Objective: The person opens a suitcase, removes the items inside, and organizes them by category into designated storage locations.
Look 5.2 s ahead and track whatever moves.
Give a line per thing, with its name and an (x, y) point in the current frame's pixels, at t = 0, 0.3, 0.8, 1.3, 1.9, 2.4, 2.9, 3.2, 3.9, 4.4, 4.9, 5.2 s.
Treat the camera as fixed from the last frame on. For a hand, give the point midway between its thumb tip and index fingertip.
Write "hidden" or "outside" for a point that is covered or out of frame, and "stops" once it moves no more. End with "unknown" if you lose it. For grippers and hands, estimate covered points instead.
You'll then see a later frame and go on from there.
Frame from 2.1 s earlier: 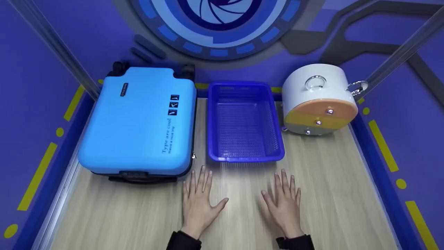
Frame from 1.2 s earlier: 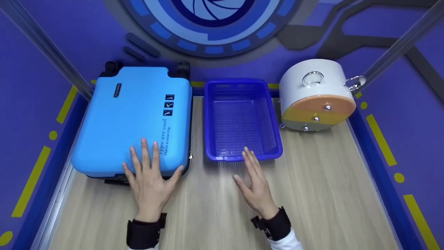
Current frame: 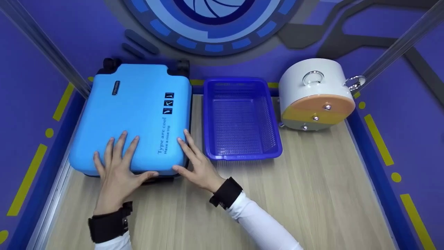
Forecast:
light blue hard-shell suitcase: (133, 119) (134, 119) (139, 122) (143, 125) stops
left hand: (151, 158) (143, 158) (152, 162) (159, 164) (159, 166) (159, 166) (159, 166) (159, 165) (159, 166) (160, 165) (156, 167) (133, 170)
right hand: (180, 155) (180, 154) (189, 156) (199, 155) (206, 162) (207, 163) (207, 164) (206, 165) (207, 166) (208, 176) (202, 182) (203, 178)

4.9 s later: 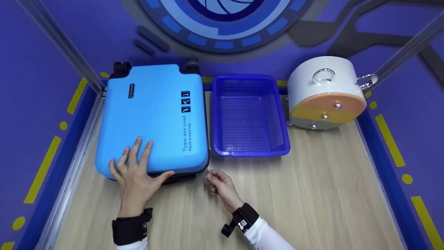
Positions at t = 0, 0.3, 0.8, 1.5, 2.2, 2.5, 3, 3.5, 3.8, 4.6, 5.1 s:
light blue hard-shell suitcase: (153, 120) (153, 121) (154, 120) (143, 130) (141, 132) (141, 133) (140, 133) (141, 133) (140, 133) (138, 127) (142, 125)
left hand: (165, 160) (142, 163) (138, 162) (142, 173) (139, 177) (140, 177) (141, 176) (142, 176) (145, 175) (154, 168) (165, 164)
right hand: (209, 178) (210, 173) (211, 166) (212, 154) (214, 160) (212, 164) (207, 171) (199, 175) (201, 169) (197, 162) (193, 171)

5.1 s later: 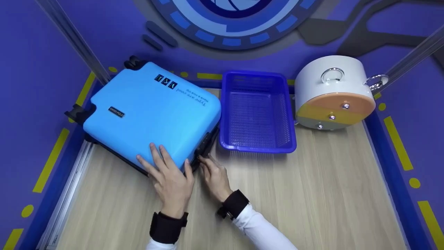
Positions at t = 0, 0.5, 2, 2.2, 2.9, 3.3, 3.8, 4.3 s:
left hand: (177, 155) (174, 165) (191, 155) (197, 150) (183, 148) (178, 145) (179, 146) (182, 147)
right hand: (203, 162) (205, 161) (211, 165) (215, 166) (218, 165) (218, 165) (219, 162) (220, 161)

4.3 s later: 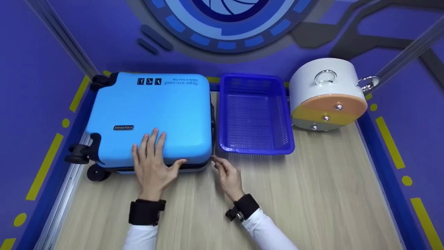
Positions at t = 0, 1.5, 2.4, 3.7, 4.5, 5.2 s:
left hand: (179, 149) (184, 145) (189, 169) (194, 176) (144, 181) (127, 179)
right hand: (217, 163) (197, 174) (216, 154) (194, 146) stops

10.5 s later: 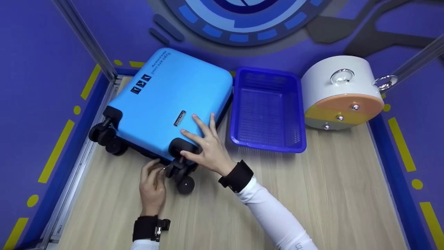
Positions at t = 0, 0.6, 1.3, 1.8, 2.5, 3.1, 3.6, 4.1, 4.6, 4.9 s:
light blue hard-shell suitcase: (171, 108) (175, 108) (181, 109) stops
left hand: (168, 172) (180, 176) (206, 176) (204, 174) (197, 171) (176, 172) (161, 169) (147, 165) (144, 164) (146, 168)
right hand: (185, 144) (194, 144) (214, 139) (203, 141) (208, 139) stops

